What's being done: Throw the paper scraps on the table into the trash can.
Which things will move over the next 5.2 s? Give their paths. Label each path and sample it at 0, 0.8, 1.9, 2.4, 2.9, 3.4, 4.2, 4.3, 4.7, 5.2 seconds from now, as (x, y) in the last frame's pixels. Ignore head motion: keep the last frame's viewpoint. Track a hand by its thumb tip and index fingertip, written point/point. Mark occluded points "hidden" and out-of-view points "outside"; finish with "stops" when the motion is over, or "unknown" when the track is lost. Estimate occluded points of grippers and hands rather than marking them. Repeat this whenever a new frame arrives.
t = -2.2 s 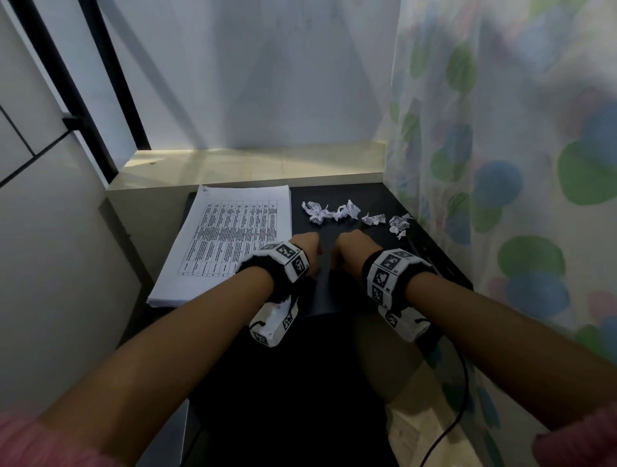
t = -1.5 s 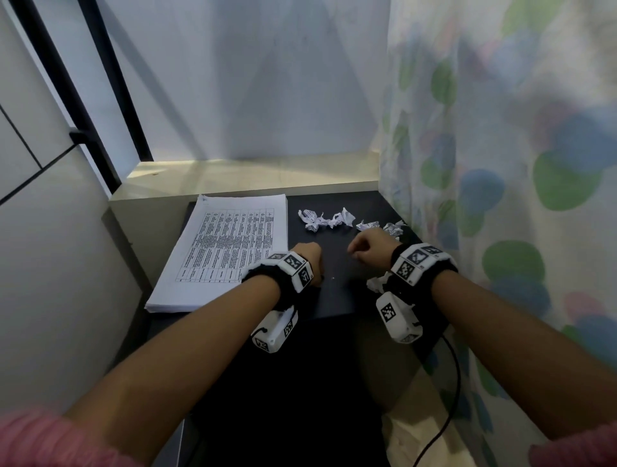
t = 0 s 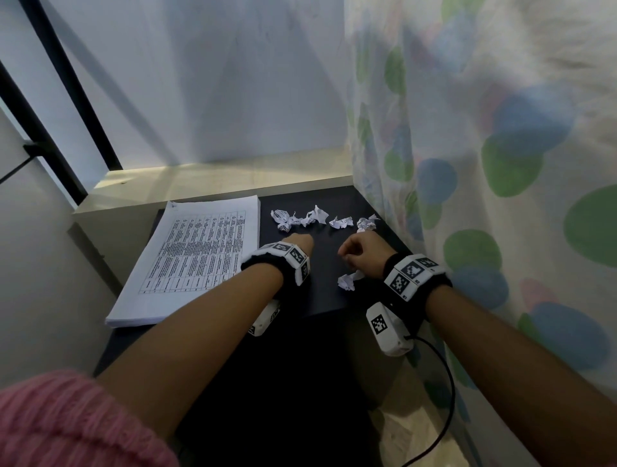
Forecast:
crumpled white paper scrap: (283, 220) (283, 220) (283, 220) (283, 220) (283, 220) (283, 220) (283, 220) (283, 220) (283, 220) (303, 222)
small crumpled white paper ball: (349, 280) (349, 280) (349, 280) (349, 280) (349, 280) (349, 280) (337, 279) (335, 273) (362, 203) (339, 220)
left hand: (304, 259)/(298, 252) (231, 255)/(233, 266) outside (91, 465)/outside outside/(83, 459) (71, 342)/(88, 332) (265, 248)/(268, 240) (274, 245)/(277, 235) (286, 234)/(277, 211) (305, 236)/(297, 210)
right hand: (346, 255)/(341, 257) (303, 270)/(293, 274) (100, 446)/(98, 452) (112, 452)/(102, 456) (88, 465)/(78, 439) (121, 367)/(114, 350) (336, 280)/(335, 277) (333, 272)/(334, 272) (358, 210)/(355, 200) (341, 217)/(349, 211)

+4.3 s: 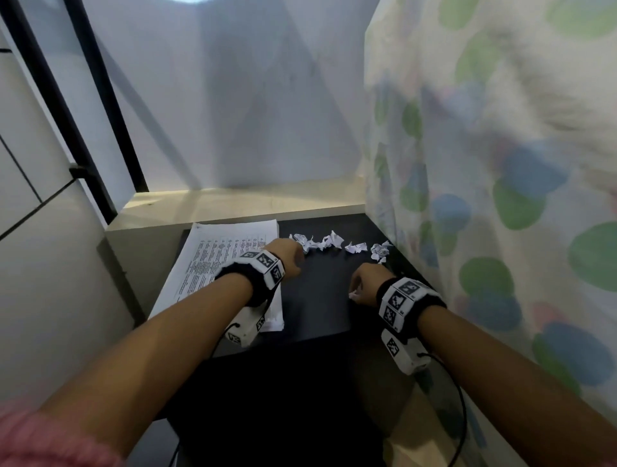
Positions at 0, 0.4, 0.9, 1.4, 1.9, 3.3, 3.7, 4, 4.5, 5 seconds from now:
crumpled white paper scrap: (303, 242) (303, 242) (320, 247) hidden hidden hidden hidden hidden (296, 242) (261, 245)
bunch of crumpled white paper scraps: (333, 241) (333, 241) (333, 241) (327, 244) (339, 239) (358, 251) (354, 253) (351, 254) (354, 249) (338, 246)
small crumpled white paper ball: (354, 295) (378, 230) (356, 245) (335, 260) (332, 280) stops
left hand: (298, 267)/(300, 257) (306, 257)/(297, 235) (322, 260)/(314, 235) (318, 260)/(313, 258) (300, 243)/(298, 249) (312, 265)/(301, 258) (310, 255)/(304, 249) unknown
right hand: (351, 294)/(352, 294) (374, 237)/(370, 228) (357, 243)/(363, 237) (320, 248)/(323, 245) (347, 237)/(351, 236) (359, 237)/(370, 245) (362, 245)/(368, 248) (360, 251)/(363, 243) (358, 249)/(372, 249) (335, 261)/(351, 251)

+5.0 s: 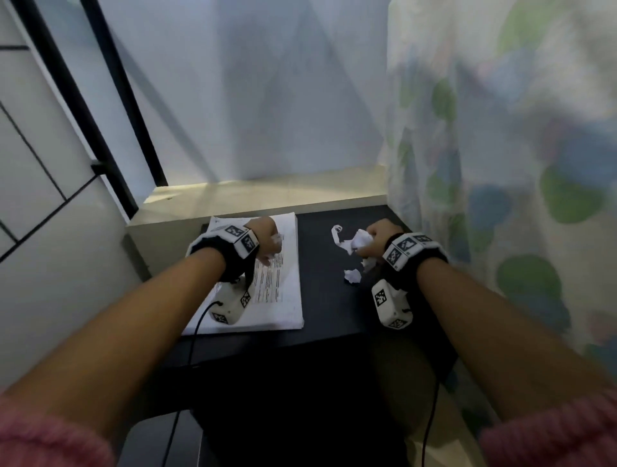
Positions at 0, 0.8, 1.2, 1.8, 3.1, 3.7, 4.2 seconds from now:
bunch of crumpled white paper scraps: (358, 241) (95, 404) (123, 441) outside hidden hidden hidden
small crumpled white paper ball: (353, 276) (353, 276) (353, 276) (353, 276) hidden hidden (381, 247)
left hand: (277, 247)/(273, 254) (81, 432)/(80, 424) (117, 465)/outside outside/(140, 451) (182, 307)/(184, 290) (309, 271)/(312, 266) (340, 255)/(341, 248)
right hand: (355, 256)/(372, 246) (89, 430)/(111, 401) (137, 442)/(133, 439) (157, 439)/(148, 438) (291, 300)/(281, 298) (350, 282)/(344, 284) (380, 248)/(379, 244)

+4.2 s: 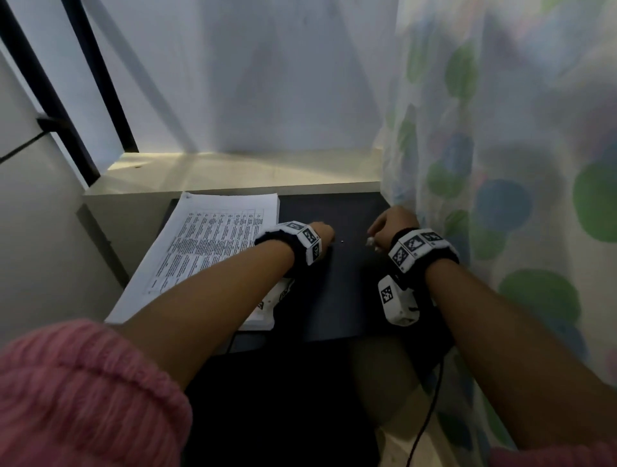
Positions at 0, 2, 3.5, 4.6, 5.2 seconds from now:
left hand: (325, 247)/(327, 238) (311, 228)/(306, 225) (273, 247)/(272, 239) (36, 420)/(59, 404) outside
right hand: (369, 242)/(368, 238) (376, 241)/(378, 235) (357, 239)/(360, 233) (73, 375)/(69, 378) outside

